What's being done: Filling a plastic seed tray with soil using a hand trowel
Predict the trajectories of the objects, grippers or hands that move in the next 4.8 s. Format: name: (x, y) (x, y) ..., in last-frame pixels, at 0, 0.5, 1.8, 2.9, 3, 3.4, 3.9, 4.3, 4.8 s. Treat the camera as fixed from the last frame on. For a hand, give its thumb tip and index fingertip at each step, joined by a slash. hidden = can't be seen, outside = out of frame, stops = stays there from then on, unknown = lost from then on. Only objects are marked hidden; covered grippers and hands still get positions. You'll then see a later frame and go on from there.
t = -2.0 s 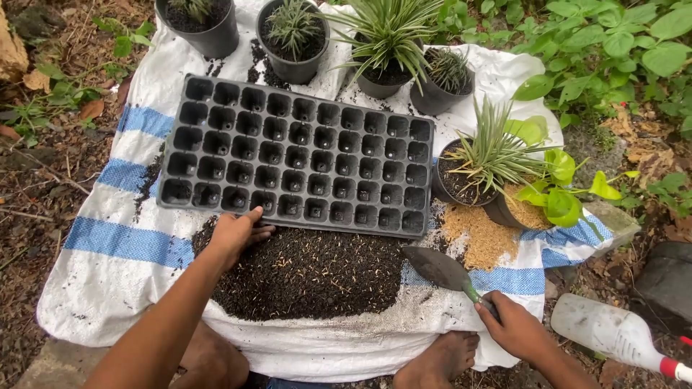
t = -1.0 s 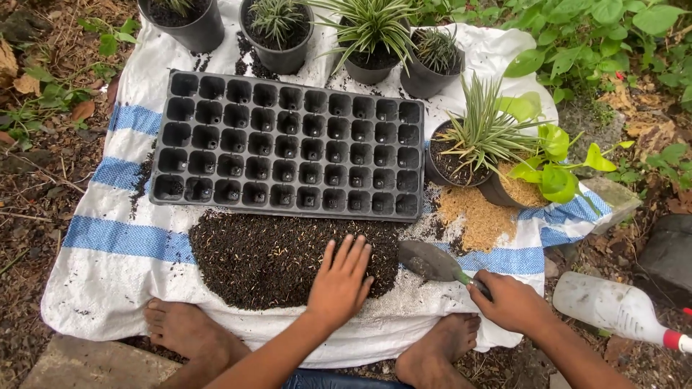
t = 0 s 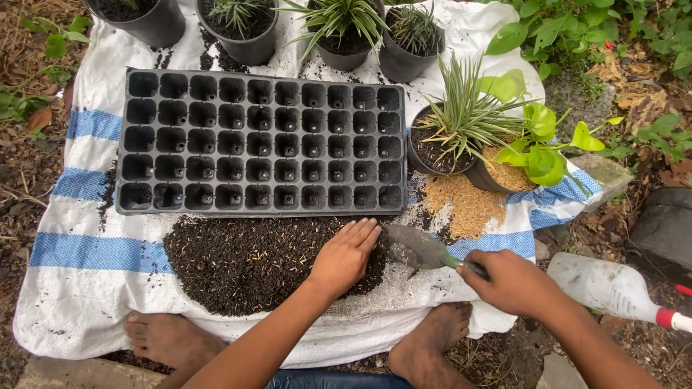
green-handled hand trowel: (431, 254) (448, 219) (429, 242) (418, 219) (414, 217) (436, 218) (407, 253) stops
left hand: (365, 251)/(376, 225) (390, 212)/(394, 192) (355, 243)/(355, 226) (362, 209)/(364, 193) (358, 210)/(360, 194) (341, 228)/(344, 215) (348, 248)/(345, 231) (346, 247)/(347, 232) (349, 245)/(351, 229)
right hand: (464, 272)/(472, 275) (470, 234)/(480, 243) (459, 264)/(467, 265) (445, 240)/(452, 240) (436, 238)/(446, 240) (465, 249)/(482, 249) (431, 271)/(445, 277) (422, 270)/(429, 272) (432, 267)/(437, 271)

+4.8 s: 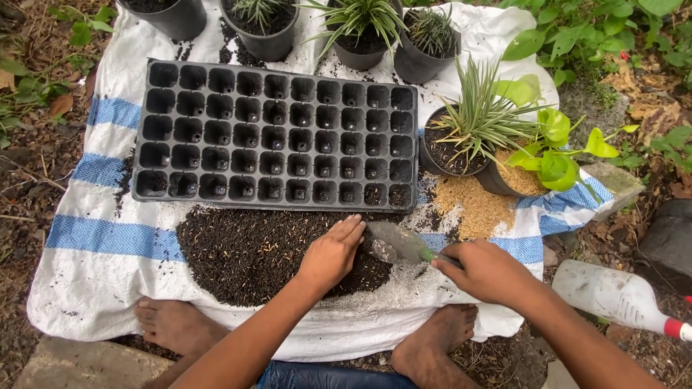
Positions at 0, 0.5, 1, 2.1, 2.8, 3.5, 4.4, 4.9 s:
green-handled hand trowel: (413, 249) (404, 211) (396, 196) (406, 245) (433, 207) (447, 261) (454, 236) (460, 202)
left hand: (359, 240)/(362, 225) (354, 203)/(357, 189) (345, 204)/(346, 188) (351, 246)/(353, 230) (369, 210)/(371, 195) (370, 270)/(366, 246) (396, 224)/(397, 210) (375, 198)/(373, 193)
right hand: (442, 264)/(447, 269) (424, 228)/(434, 236) (419, 209)/(429, 218) (436, 259)/(447, 267) (459, 231)/(467, 234) (475, 276)/(494, 285) (485, 253)/(486, 256) (486, 227)/(496, 230)

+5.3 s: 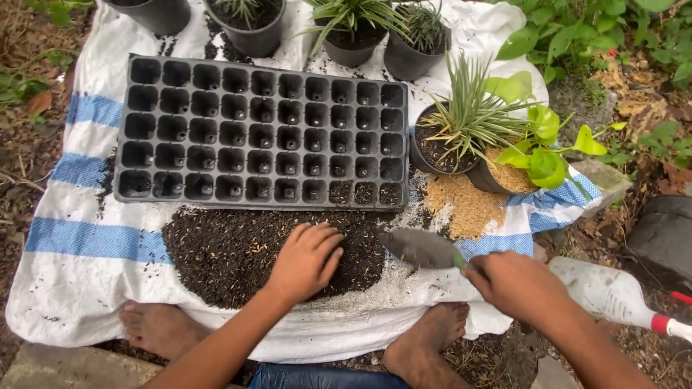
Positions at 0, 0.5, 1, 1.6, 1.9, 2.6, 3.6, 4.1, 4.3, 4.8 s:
green-handled hand trowel: (439, 254) (409, 282) (395, 276) (358, 197) (357, 193) (391, 256) (371, 189) (404, 237) (413, 241) (383, 247)
left hand: (340, 252)/(340, 235) (342, 278)/(342, 251) (336, 270)/(340, 245) (311, 201)/(310, 183) (298, 207)/(297, 201) (335, 258)/(331, 234) (316, 198)/(316, 181) (304, 225)/(301, 203) (314, 242)/(310, 220) (328, 243)/(327, 224)
right hand: (468, 274)/(486, 284) (438, 301)/(447, 307) (423, 294)/(435, 306) (381, 215)/(395, 219) (398, 211)/(397, 202) (415, 271)/(431, 279) (401, 212)/(411, 219) (431, 258)/(451, 263) (440, 262)/(457, 271) (410, 266)/(416, 270)

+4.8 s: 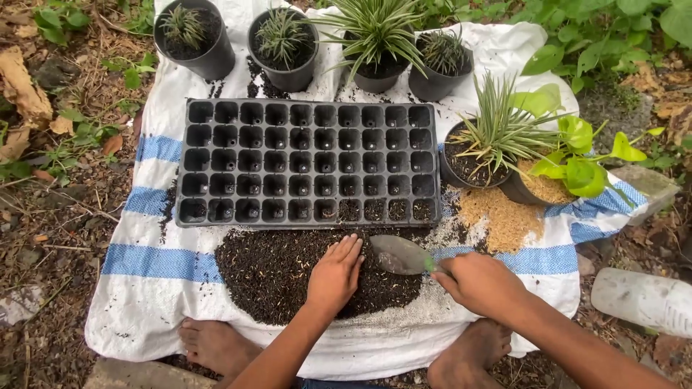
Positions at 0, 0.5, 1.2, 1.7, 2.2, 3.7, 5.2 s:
green-handled hand trowel: (415, 259) (391, 233) (397, 210) (407, 251) (399, 257) (388, 208) (365, 193)
left hand: (361, 259)/(360, 240) (338, 233)/(338, 216) (324, 227)/(320, 224) (347, 260)/(341, 241) (345, 257)/(343, 240) (325, 236)/(324, 218) (311, 241)/(312, 218)
right hand: (443, 278)/(450, 282) (418, 241)/(430, 249) (434, 231)/(440, 242) (430, 265)/(444, 268) (421, 270)/(435, 277) (422, 232)/(424, 220) (410, 205)/(402, 195)

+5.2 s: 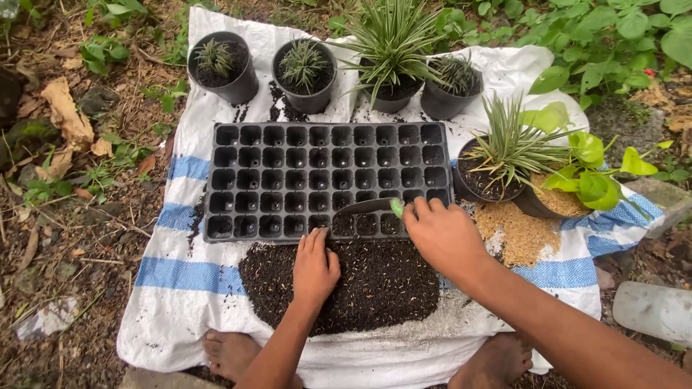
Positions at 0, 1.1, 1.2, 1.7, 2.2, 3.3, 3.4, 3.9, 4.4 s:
green-handled hand trowel: (378, 205) (475, 275) (468, 282) (451, 288) (415, 263) (355, 219) (368, 222) (424, 276) (410, 306)
left hand: (327, 253)/(327, 230) (398, 293)/(387, 264) (398, 289)/(388, 262) (393, 286)/(389, 264) (354, 266)/(355, 248) (315, 245)/(306, 227) (313, 247)/(306, 230) (344, 304)/(337, 275) (361, 303)/(346, 272)
right hand: (422, 217)/(415, 208) (510, 298)/(515, 300) (497, 305)/(499, 308) (482, 304)/(488, 307) (449, 271)/(459, 281) (394, 247)/(385, 226) (406, 249)/(400, 231) (470, 296)/(462, 285) (444, 321)/(437, 319)

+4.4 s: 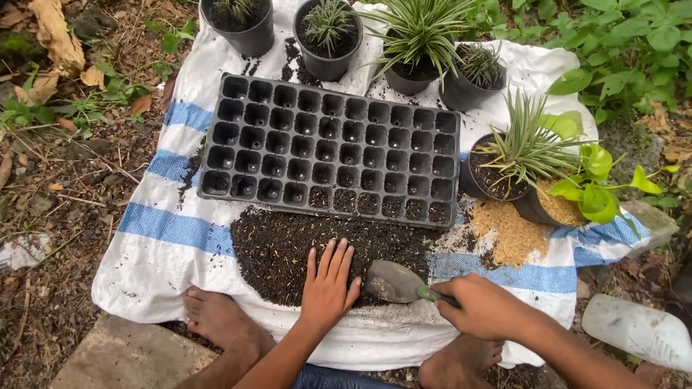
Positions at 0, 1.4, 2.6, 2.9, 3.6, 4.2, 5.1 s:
black plastic seed tray: (332, 150) (332, 150) (332, 150) (332, 150) (332, 150) (327, 141) (330, 129)
green-handled hand trowel: (412, 287) (366, 199) (443, 248) (471, 258) (487, 250) (484, 248) (447, 234)
left hand: (360, 279)/(348, 247) (322, 206)/(310, 184) (336, 229)/(335, 207) (354, 262)/(355, 233) (364, 233)/(375, 236) (358, 209)/(370, 214) (355, 185)/(368, 194)
right hand: (445, 306)/(437, 304) (392, 224)/(392, 208) (480, 286)/(480, 264) (510, 301)/(514, 282) (515, 290)/(519, 271) (508, 292)/(515, 270) (455, 257)/(457, 246)

